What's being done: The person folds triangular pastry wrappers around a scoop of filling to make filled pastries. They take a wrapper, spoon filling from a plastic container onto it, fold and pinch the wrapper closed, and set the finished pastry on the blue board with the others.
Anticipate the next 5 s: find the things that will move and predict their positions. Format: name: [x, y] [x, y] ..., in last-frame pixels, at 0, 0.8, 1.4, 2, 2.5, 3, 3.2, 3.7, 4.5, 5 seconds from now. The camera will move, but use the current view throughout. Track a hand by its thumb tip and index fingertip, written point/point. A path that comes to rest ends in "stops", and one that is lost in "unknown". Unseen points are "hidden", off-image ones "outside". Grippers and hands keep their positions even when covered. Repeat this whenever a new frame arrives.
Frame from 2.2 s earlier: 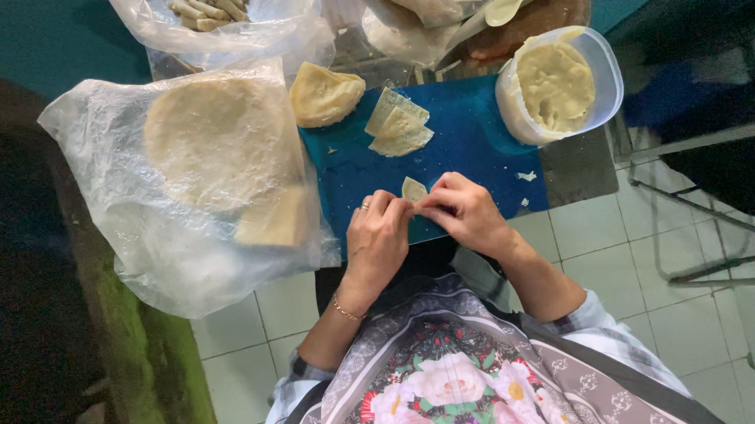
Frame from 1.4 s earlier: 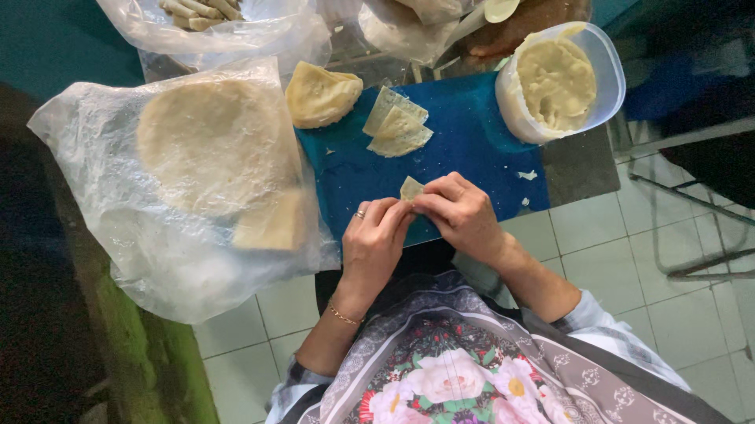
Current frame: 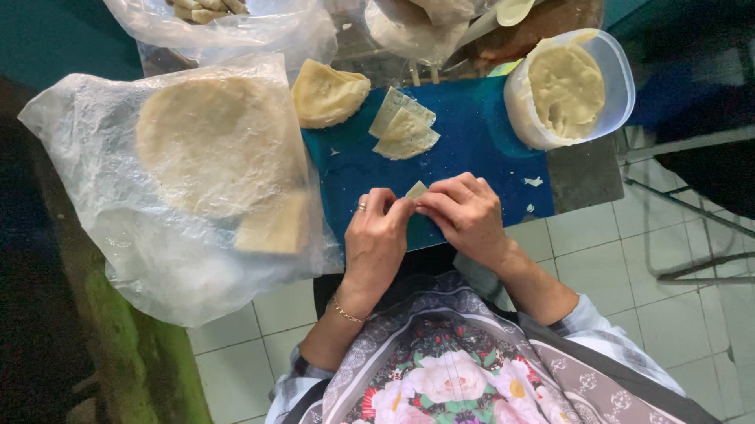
small rolled pastry wrapper: [416, 194] [426, 195] [421, 195] [426, 196] [419, 187] [313, 27] [214, 38] [237, 54] stops
triangular pastry wrapper: [406, 139] [406, 139] [406, 139] [406, 139] [406, 139] [406, 139] [406, 139] [403, 138] [398, 134] [425, 187]
left hand: [404, 211]/[409, 208] [415, 202]/[412, 199] [417, 202]/[412, 197] [412, 201]/[410, 197] [407, 196]/[408, 182] [392, 195]/[395, 180] [391, 196]/[393, 183] [398, 198]/[399, 188] [390, 155]/[377, 150] [410, 197]/[401, 197]
right hand: [420, 209]/[424, 200] [534, 150]/[549, 132] [443, 195]/[419, 185] [437, 211]/[434, 190] [433, 196]/[424, 180] [324, 27]/outside [302, 32]/[282, 7] [421, 132]/[426, 122] [415, 138]/[425, 131] [447, 185]/[451, 177]

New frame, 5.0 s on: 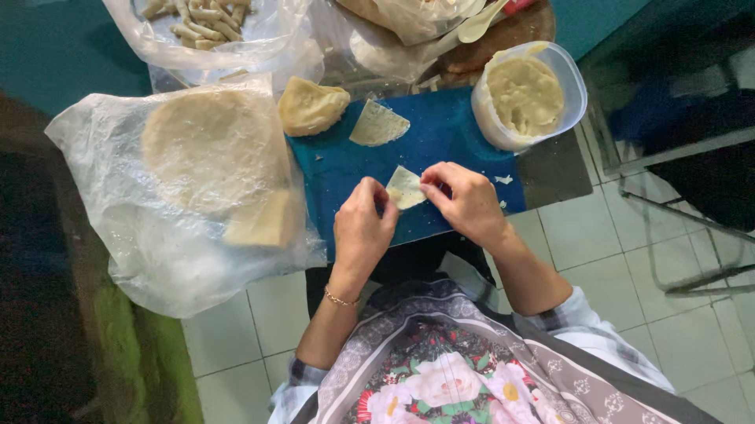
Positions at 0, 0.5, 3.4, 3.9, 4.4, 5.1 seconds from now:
small plastic filling spoon: hidden hidden hidden hidden outside [414, 186]
left hand: [388, 196]/[380, 195] [396, 216]/[389, 216] [389, 222]/[390, 206] [388, 221]/[388, 208] [389, 219]/[386, 209] [393, 214]/[403, 189]
right hand: [422, 183]/[426, 176] [520, 152]/[527, 134] unknown

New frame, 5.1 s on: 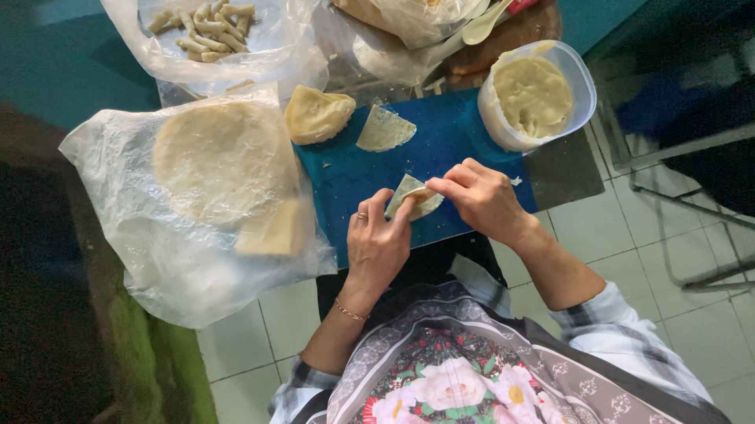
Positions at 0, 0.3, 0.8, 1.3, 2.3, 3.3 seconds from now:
small plastic filling spoon: [422, 191] [420, 192] [447, 127] hidden hidden hidden
left hand: [402, 219]/[411, 194] [406, 223]/[415, 197] [399, 227]/[404, 199] [389, 216]/[381, 202] [390, 212]/[383, 213] [410, 225]/[411, 208]
right hand: [450, 190]/[431, 182] [451, 190]/[431, 183] [474, 117]/[466, 113] unknown

